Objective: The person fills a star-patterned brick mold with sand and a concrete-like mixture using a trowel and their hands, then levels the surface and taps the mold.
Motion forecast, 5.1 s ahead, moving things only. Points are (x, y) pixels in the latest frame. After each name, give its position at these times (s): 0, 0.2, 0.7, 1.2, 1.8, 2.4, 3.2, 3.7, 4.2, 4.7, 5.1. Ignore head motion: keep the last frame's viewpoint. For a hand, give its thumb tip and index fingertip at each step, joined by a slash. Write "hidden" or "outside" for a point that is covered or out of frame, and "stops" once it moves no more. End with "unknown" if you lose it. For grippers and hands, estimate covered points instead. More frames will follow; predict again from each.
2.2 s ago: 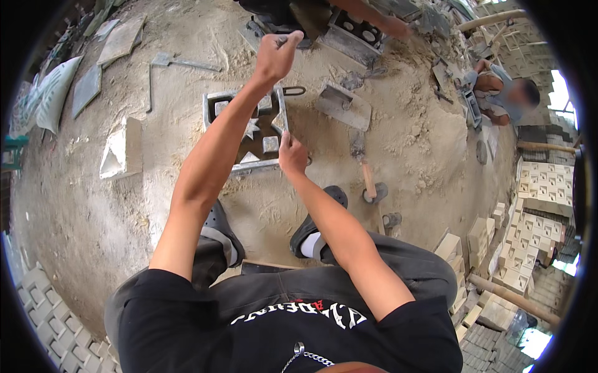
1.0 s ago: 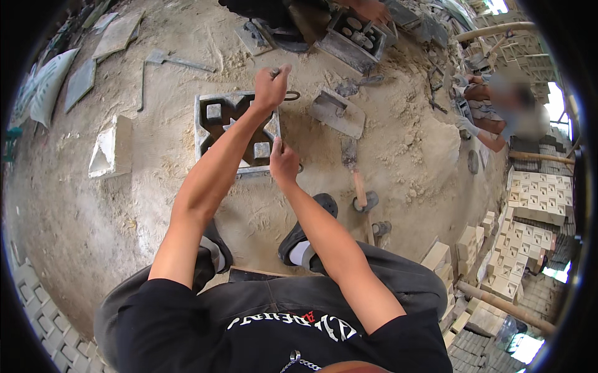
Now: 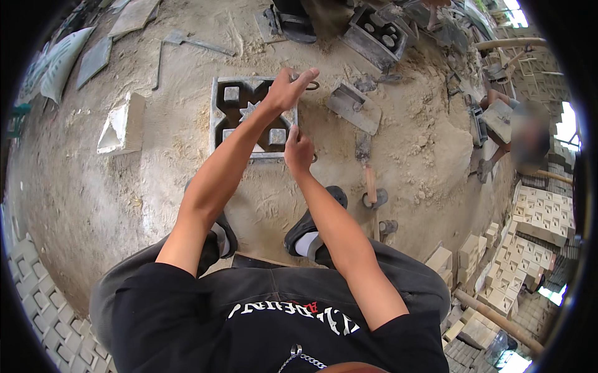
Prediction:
small dark-handled brush: (292, 77) hidden hidden hidden (232, 91) (240, 89) (249, 88) (258, 81) (251, 92) (255, 96) (234, 84)
left hand: (315, 70)/(296, 90) (301, 64)/(286, 90) (284, 69)/(281, 89) (282, 62)/(283, 87) (208, 40)/(216, 63) (234, 37)/(242, 64) (265, 53)/(257, 71) (253, 27)/(254, 53) (248, 47)/(248, 70) (242, 55)/(244, 77) (204, 32)/(212, 58)

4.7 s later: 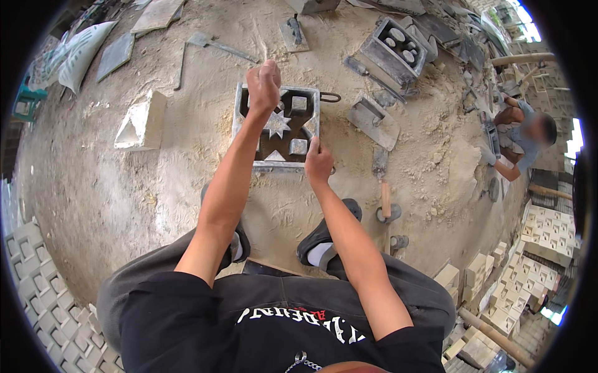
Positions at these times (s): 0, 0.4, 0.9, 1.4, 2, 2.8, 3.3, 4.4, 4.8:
small dark-handled brush: (278, 103) (259, 89) (249, 113) (239, 81) (242, 85) (250, 107) (242, 115) (239, 105) (253, 120)
left hand: (267, 61)/(268, 84) (232, 35)/(238, 62) (224, 63)/(234, 88) (254, 63)/(248, 89) (252, 72)/(252, 94) (233, 60)/(239, 89) (238, 87)/(236, 110) (250, 85)/(253, 109) (259, 68)/(251, 95)

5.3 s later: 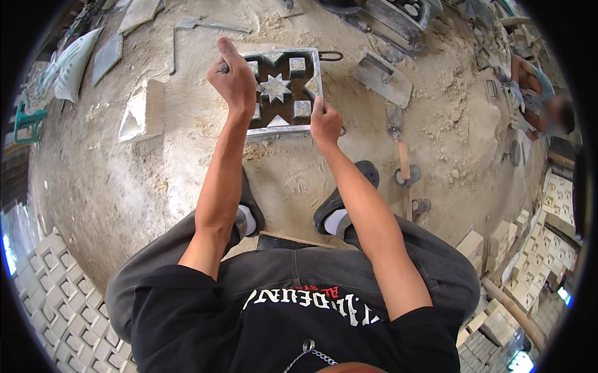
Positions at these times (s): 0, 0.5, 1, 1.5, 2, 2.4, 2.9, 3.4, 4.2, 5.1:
small dark-handled brush: (224, 69) (250, 83) (249, 87) (254, 99) (253, 90) (258, 96) (248, 91) (261, 109) (259, 106) hidden
left hand: (221, 40)/(239, 74) (220, 27)/(235, 63) (228, 44)/(232, 70) (230, 70)/(236, 90) (228, 72)/(238, 93) (238, 66)/(246, 89) (210, 56)/(224, 79) (240, 73)/(245, 98) (232, 78)/(242, 99) (255, 74)/(268, 97)

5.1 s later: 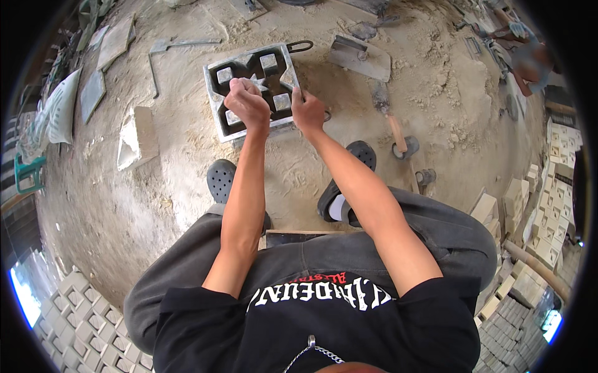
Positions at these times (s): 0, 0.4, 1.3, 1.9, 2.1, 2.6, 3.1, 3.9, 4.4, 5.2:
small dark-handled brush: hidden hidden (264, 104) (267, 108) (269, 105) (267, 97) hidden hidden (197, 126) (215, 125)
left hand: (228, 80)/(245, 98) (226, 83)/(244, 100) (229, 70)/(243, 92) (240, 59)/(251, 83) (245, 52)/(253, 79) (239, 65)/(251, 89) (255, 63)/(260, 86) (258, 67)/(266, 91) (152, 107)/(175, 122) (195, 100)/(207, 119)
right hand: (297, 89)/(298, 97) (296, 90)/(297, 99) (298, 88)/(297, 96) (305, 86)/(301, 99) (307, 86)/(303, 98) (306, 87)/(302, 100) (303, 89)/(300, 100) (305, 89)/(302, 98) stops

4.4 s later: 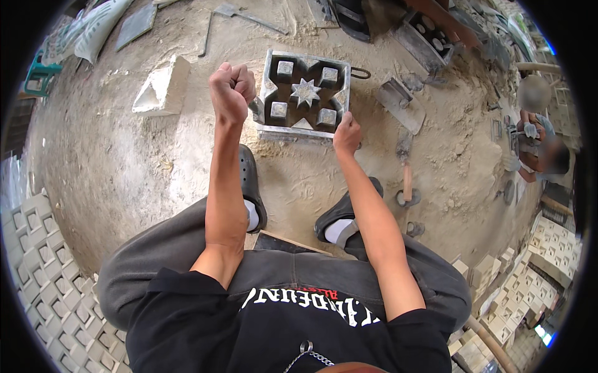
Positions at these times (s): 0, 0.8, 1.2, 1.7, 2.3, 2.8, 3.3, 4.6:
small dark-handled brush: (254, 104) (265, 112) (271, 111) (278, 110) (289, 108) (288, 113) (288, 117) (281, 94)
left hand: (220, 63)/(233, 90) (258, 78)/(258, 102) (266, 75)/(264, 99) (255, 67)/(262, 94) (246, 57)/(262, 93) (280, 79)/(270, 106) (281, 84)/(273, 110) (283, 62)/(275, 86)

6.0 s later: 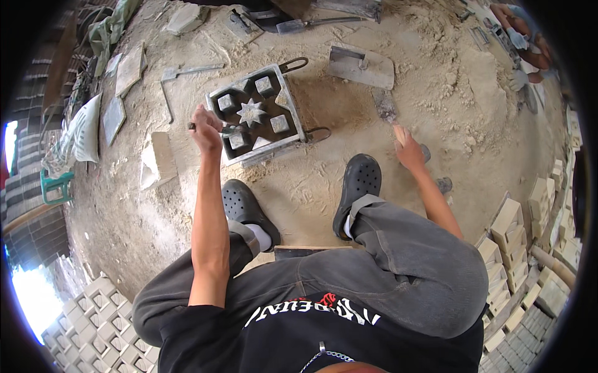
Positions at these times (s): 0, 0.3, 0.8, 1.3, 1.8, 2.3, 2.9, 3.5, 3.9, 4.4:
small dark-handled brush: (221, 129) (205, 126) (218, 133) (216, 129) stops
wooden-handled trowel: (392, 122) (413, 135) (442, 102) (453, 90) (471, 90) (486, 68) (470, 70) (455, 61) (471, 76) (434, 72)
left hand: (195, 107)/(205, 124) (163, 108)/(177, 127) (183, 115)/(194, 132) (182, 109)/(192, 126) (181, 109)/(190, 127) stops
right hand: (396, 142)/(405, 128) (411, 149)/(420, 137) (440, 108)/(440, 108) (452, 96)/(449, 95) (460, 97)/(465, 92) (480, 88)/(485, 71) (470, 83)/(471, 70) (462, 84)/(456, 65) (468, 90)/(472, 78) (436, 81)/(433, 78)

